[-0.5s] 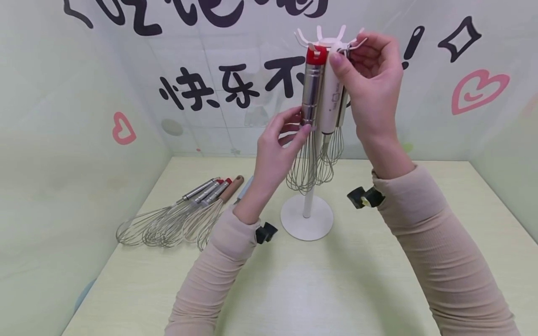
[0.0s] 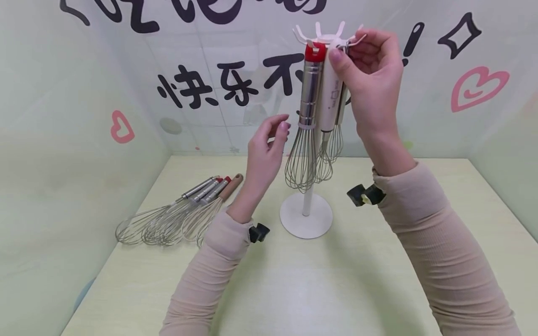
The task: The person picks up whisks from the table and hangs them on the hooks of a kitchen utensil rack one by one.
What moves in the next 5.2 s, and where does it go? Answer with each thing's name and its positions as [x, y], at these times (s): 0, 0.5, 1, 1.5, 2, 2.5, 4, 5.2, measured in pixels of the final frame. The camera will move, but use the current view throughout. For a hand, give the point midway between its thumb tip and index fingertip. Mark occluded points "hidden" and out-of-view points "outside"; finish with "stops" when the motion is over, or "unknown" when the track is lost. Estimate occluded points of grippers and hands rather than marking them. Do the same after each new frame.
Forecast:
light blue handled whisk: [242, 190] [242, 190] [242, 190] [242, 190] [245, 187] [244, 188] [247, 184] [246, 168]
left hand: [279, 121] [260, 137] [248, 159] [242, 173] [239, 179] [239, 182] [240, 180] [243, 157]

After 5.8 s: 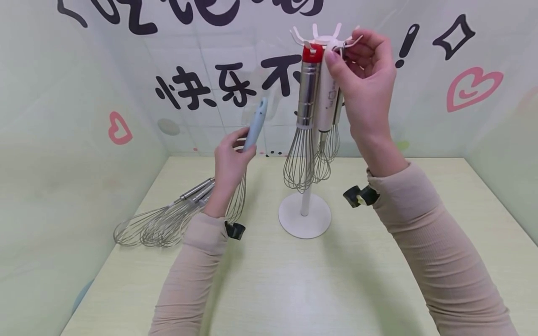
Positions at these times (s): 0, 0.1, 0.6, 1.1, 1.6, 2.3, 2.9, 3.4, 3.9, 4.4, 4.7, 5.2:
light blue handled whisk: [248, 149] [248, 147] [250, 138] [254, 127] [258, 117] [266, 110] [268, 111] [273, 117] [284, 116] stops
left hand: [245, 137] [246, 134] [248, 121] [251, 108] [255, 97] [263, 90] [267, 90] [273, 96] [280, 100] [280, 105] [277, 105] [262, 110]

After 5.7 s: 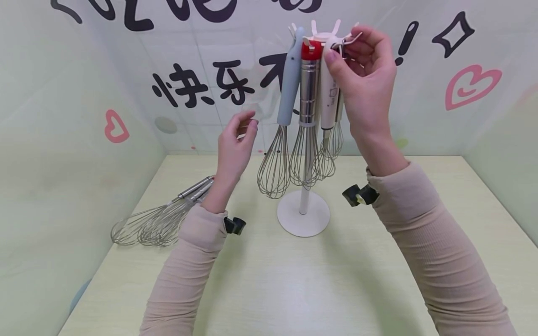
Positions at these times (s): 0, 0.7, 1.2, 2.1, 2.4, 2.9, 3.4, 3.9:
left hand: [248, 118] [233, 140] [227, 155] [224, 171] [224, 173] [223, 177] [223, 178] [222, 183]

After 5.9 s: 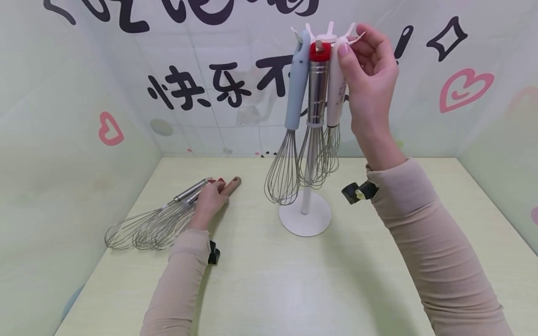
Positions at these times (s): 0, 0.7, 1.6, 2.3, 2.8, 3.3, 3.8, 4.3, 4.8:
brown handled whisk: [219, 198] [218, 194] [222, 184] [228, 171] [234, 167] [239, 163] stops
left hand: [220, 190] [220, 185] [221, 169] [226, 152] [232, 147] [235, 141] stops
right hand: [342, 38] [343, 37] [343, 37] [343, 36] [344, 35] [345, 33] [348, 40] [334, 40] [328, 40]

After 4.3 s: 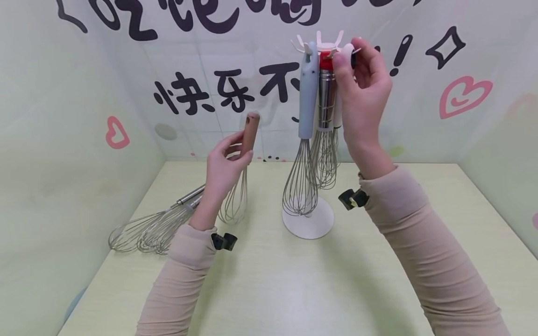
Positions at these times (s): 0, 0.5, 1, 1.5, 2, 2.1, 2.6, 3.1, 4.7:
brown handled whisk: [245, 164] [245, 164] [246, 164] [248, 159] [251, 153] [252, 153] [260, 141] [267, 129] [283, 108]

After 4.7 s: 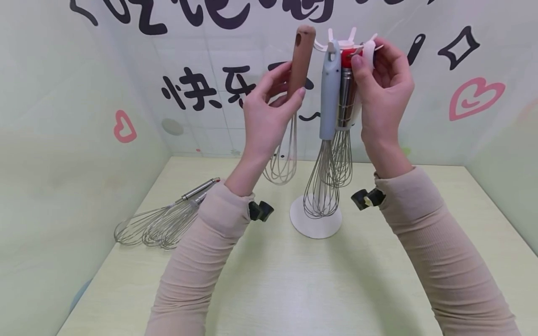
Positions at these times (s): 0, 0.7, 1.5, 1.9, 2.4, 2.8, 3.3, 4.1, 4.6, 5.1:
left hand: [290, 77] [294, 78] [299, 79] [298, 80] [296, 85] [292, 90] [265, 93] [230, 125] [224, 149] [216, 170]

